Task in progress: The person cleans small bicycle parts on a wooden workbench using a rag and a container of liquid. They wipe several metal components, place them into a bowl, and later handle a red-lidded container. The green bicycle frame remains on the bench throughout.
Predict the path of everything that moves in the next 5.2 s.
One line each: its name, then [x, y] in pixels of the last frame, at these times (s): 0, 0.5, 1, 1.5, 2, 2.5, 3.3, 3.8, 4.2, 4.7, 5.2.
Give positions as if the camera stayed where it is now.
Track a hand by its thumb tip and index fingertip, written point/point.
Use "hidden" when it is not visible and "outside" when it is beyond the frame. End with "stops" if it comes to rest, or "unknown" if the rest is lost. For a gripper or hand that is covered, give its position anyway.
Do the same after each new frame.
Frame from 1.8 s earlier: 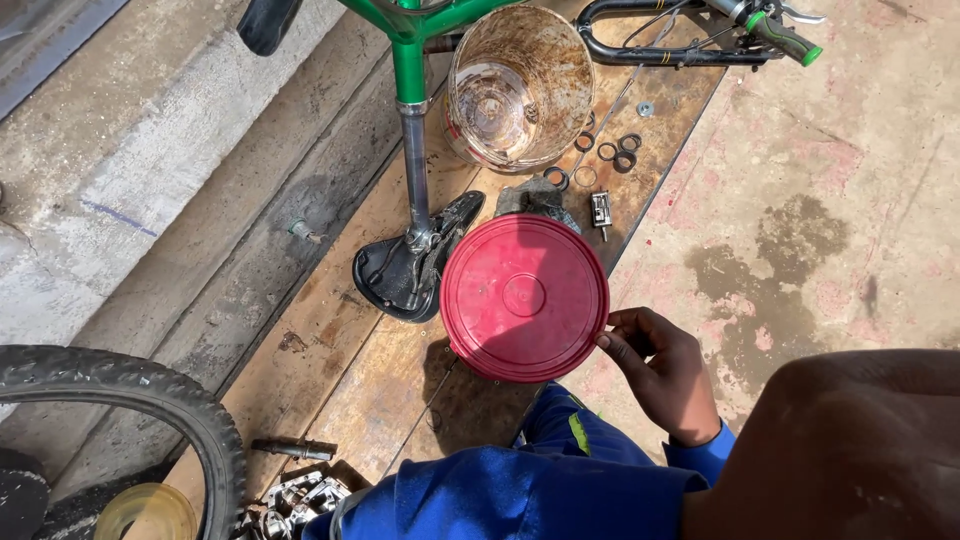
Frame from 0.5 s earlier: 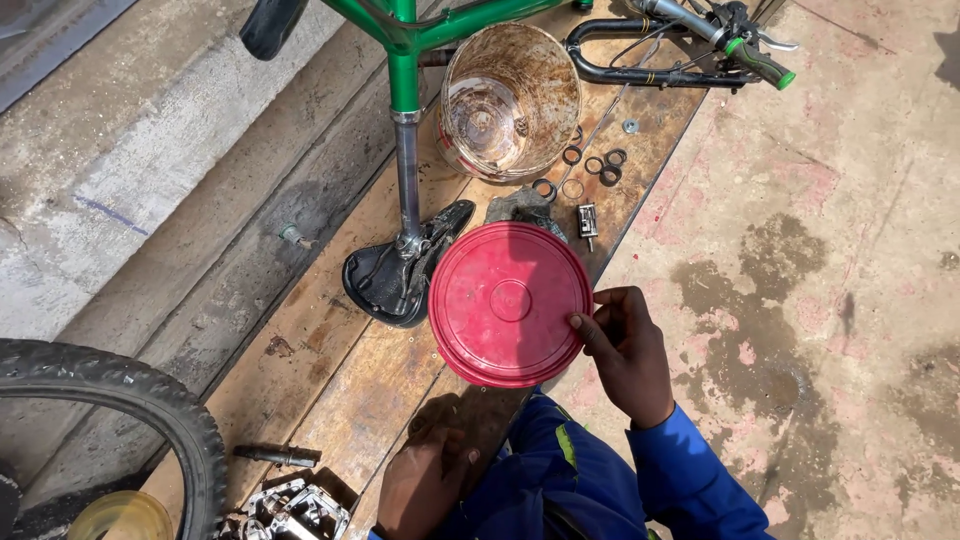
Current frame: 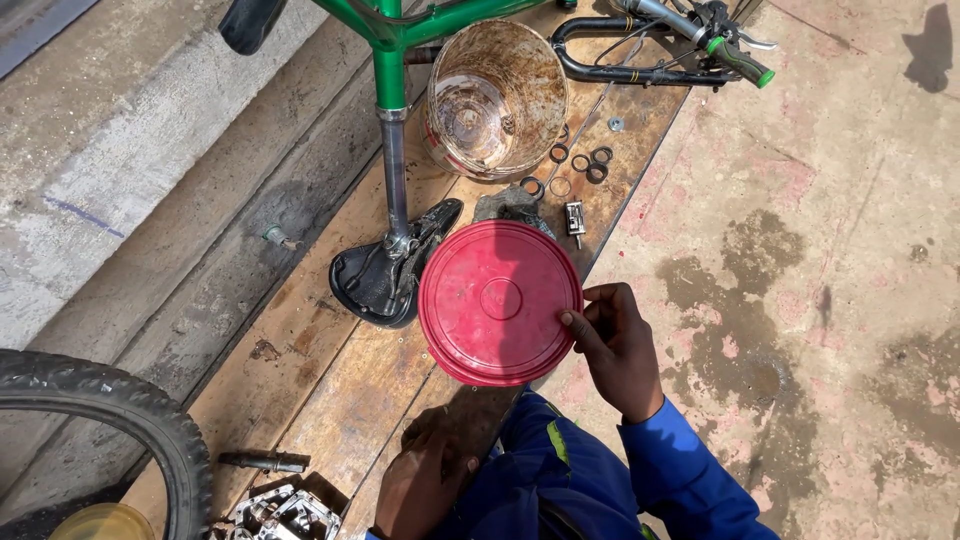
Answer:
left hand: [473, 460]/[457, 443] [465, 463]/[453, 446] [296, 518]/[288, 519] [380, 476]/[369, 477] [448, 482]/[444, 467] [442, 494]/[433, 475] outside/[457, 525] outside outside outside outside
right hand: [565, 315]/[582, 303] [567, 316]/[582, 303] [568, 314]/[581, 304] [568, 317]/[587, 303] [558, 320]/[565, 331] [574, 346]/[563, 363] [583, 531]/[581, 511] outside outside outside outside

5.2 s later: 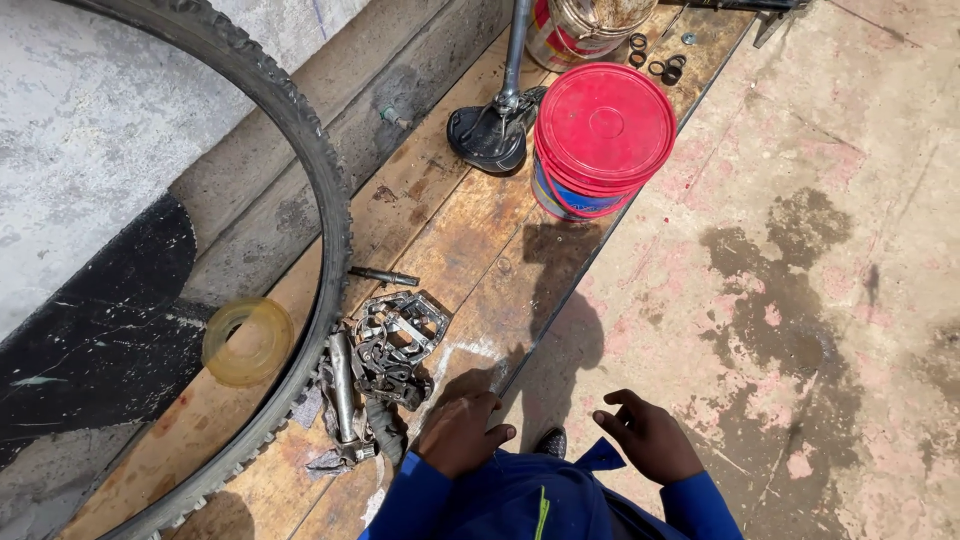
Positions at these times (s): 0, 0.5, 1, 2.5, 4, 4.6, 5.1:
small thin screwdriver with dark handle: hidden hidden hidden [455, 419] [730, 278] [810, 109] outside
left hand: [512, 427]/[498, 403] [523, 428]/[505, 405] [522, 430]/[504, 407] [459, 432]/[457, 394] [709, 271]/[696, 281] [780, 86]/[760, 108] unknown
right hand: [597, 412]/[604, 401] [612, 413]/[620, 402] [618, 417]/[626, 408] [560, 439]/[565, 439] [733, 271]/[723, 290] [817, 115]/[790, 119] outside

